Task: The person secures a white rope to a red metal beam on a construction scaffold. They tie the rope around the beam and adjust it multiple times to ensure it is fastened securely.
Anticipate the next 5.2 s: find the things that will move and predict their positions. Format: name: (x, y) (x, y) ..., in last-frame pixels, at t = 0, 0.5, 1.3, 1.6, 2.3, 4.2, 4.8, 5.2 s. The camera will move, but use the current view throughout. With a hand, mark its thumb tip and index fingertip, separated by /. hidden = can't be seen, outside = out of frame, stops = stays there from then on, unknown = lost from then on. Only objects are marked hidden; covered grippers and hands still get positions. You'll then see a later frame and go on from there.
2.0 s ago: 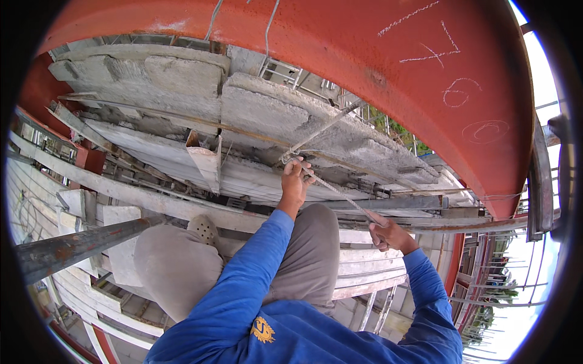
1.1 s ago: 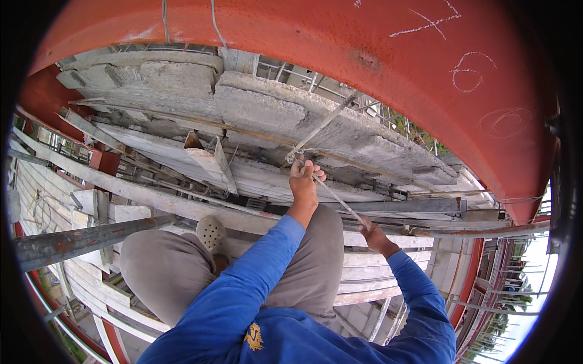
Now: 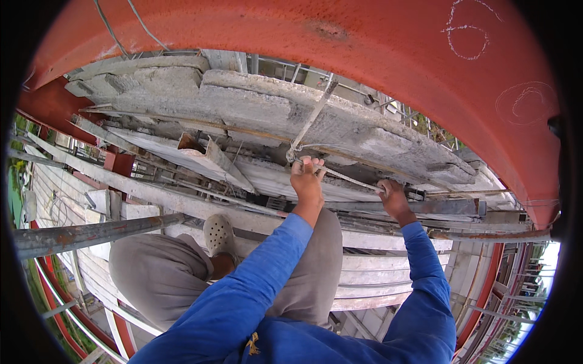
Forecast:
hooked rebar tool: (349, 179) (354, 177) (357, 185) (355, 182) (358, 175) (340, 170) (347, 167) (353, 167)
left hand: (308, 156)/(312, 157) (310, 157)/(312, 157) (310, 157)/(312, 159) (308, 155)/(313, 156) (307, 153)/(310, 152) (292, 159)/(287, 153) (297, 160)/(284, 150) (296, 158)/(285, 146)
right hand: (381, 194)/(382, 186) (383, 186)/(386, 182) (386, 196)/(391, 197) (381, 194)/(387, 196) (385, 187)/(397, 183) (374, 185)/(378, 183) (379, 180)/(389, 177) (386, 186)/(396, 185)

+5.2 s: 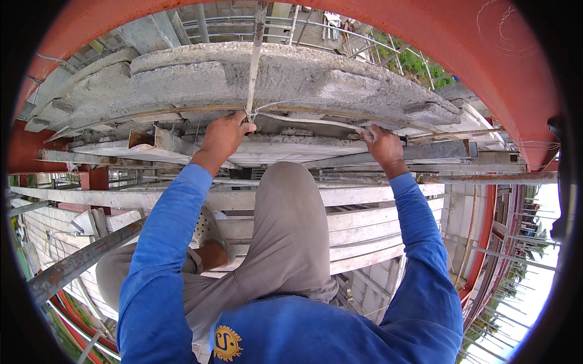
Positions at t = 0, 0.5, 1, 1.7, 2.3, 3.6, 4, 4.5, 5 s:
hooked rebar tool: (319, 122) (331, 104) (323, 142) (324, 128) (316, 145) (309, 177) (319, 146) (337, 156) (320, 163)
left hand: (253, 126)/(241, 116) (255, 127)/(239, 117) (252, 128)/(238, 116) (256, 129)/(240, 119) (263, 136)/(244, 119) (270, 132)/(253, 122) (276, 126)/(256, 121) (259, 123)/(251, 115) (263, 119)/(256, 115)
right hand: (359, 135)/(370, 132) (383, 115)/(391, 104) (375, 171)/(363, 178) (381, 149)/(381, 136) (374, 169)/(370, 176) (345, 218)/(354, 219) (355, 171)/(360, 163) (383, 181)/(390, 176) (346, 232)/(351, 240)

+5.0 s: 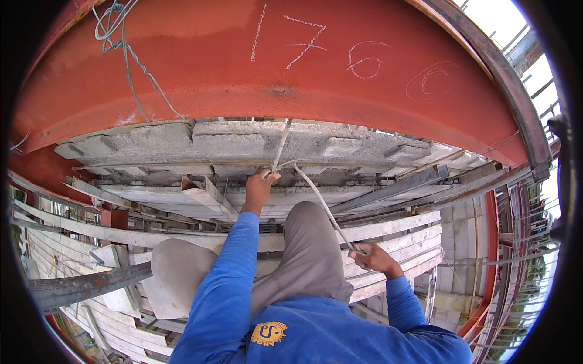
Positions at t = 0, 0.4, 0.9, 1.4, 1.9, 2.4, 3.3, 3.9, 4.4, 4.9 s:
hooked rebar tool: (324, 205) (315, 213) (431, 190) (472, 207) (468, 221) (453, 264) (212, 140) (162, 218) (196, 127) (131, 226)
piece of tie wire: hidden hidden (451, 22) (477, 50) outside (374, 23) (196, 238) (214, 227) (203, 225) (197, 209)
left hand: (277, 174)/(271, 172) (276, 174)/(270, 173) (289, 186)/(273, 190) (499, 46)/(499, 45) unknown
right hand: (351, 255)/(356, 261) (335, 261)/(341, 266) (363, 243)/(366, 246) (384, 245)/(372, 253) (392, 243)/(380, 251) (367, 236)/(349, 241) (214, 256)/(217, 262) (225, 232)/(230, 227) (232, 233)/(239, 234) (200, 220)/(204, 213)

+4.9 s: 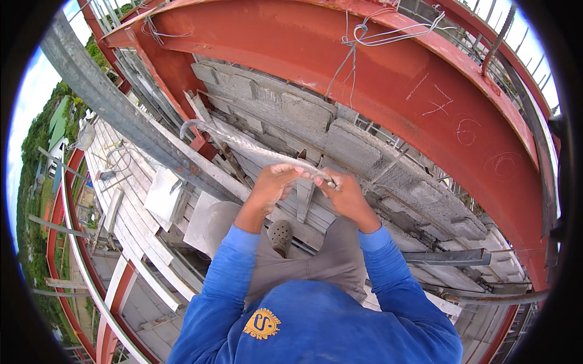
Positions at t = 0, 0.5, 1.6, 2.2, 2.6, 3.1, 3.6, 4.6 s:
hooked rebar tool: (258, 151) (367, 93) (271, 114) (333, 130) (289, 107) (329, 87) (387, 99) (373, 190)
piece of tie wire: (308, 175) (326, 147) (314, 160) (332, 185) (301, 206) (330, 193) (332, 184) (378, 209)
left hand: (302, 168)/(306, 175) (305, 151)/(309, 149) (296, 159)/(304, 171) (313, 180)/(324, 188) (307, 175)/(311, 186) (337, 193)/(335, 197) (340, 169)/(342, 182) (378, 215)/(384, 215)
right hand: (316, 179)/(316, 178) (322, 152)/(322, 152) (300, 173)/(307, 177) (325, 189)/(329, 193) (323, 183)/(319, 172) (362, 180)/(361, 182) (376, 192)/(377, 188) (410, 212)/(420, 204)

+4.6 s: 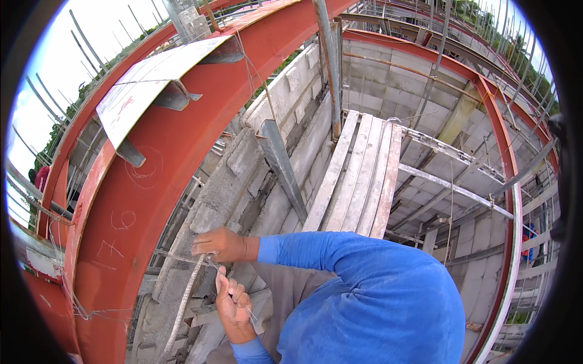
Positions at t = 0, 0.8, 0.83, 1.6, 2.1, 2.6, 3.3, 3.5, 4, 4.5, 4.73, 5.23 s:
hooked rebar tool: (185, 300) (221, 219) (209, 221) (148, 222) (145, 224) (143, 211) (150, 205) (148, 193) (166, 206) (83, 326) hidden hidden
piece of tie wire: (219, 269) (172, 308) (173, 308) (180, 336) outside hidden hidden hidden hidden hidden hidden hidden
left hand: (217, 278)/(220, 269) (166, 307)/(168, 304) (167, 307)/(170, 304) (175, 340)/(179, 335) outside unknown
right hand: (207, 255)/(194, 252) (211, 250)/(211, 248) (203, 251)/(202, 247) (157, 247)/(156, 239) (157, 246)/(155, 237) (160, 240)/(158, 233) (158, 240)/(158, 233) (161, 232)/(161, 227) (189, 233)/(195, 223) (125, 349)/(133, 346) unknown

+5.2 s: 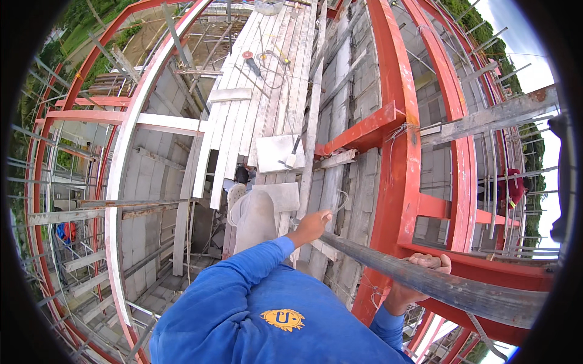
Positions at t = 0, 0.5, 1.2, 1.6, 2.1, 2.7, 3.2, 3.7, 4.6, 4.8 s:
hooked rebar tool: (479, 329) outside outside outside (296, 276) (278, 216) (267, 214) (265, 200) stops
piece of tie wire: (341, 202) (280, 112) (287, 73) (291, 86) (325, 136) (354, 172) (351, 183) (352, 181) (358, 171) (357, 184)
left hand: (331, 215)/(329, 215) (280, 105)/(278, 108) (283, 66)/(279, 68) (292, 85)/(289, 86) (323, 137)/(319, 137) (354, 174)/(347, 176) (354, 180)/(351, 181) (356, 180)/(351, 182) (357, 178)/(351, 178) (356, 183)/(354, 183)
right hand: (444, 275)/(440, 255) (416, 328)/(408, 317) (381, 341)/(382, 342) (372, 340)/(377, 336) (347, 323)/(344, 304) (267, 207)/(261, 198) (257, 204)/(248, 196) (254, 195)/(245, 190) (255, 197)/(245, 192) (253, 197)/(248, 197)

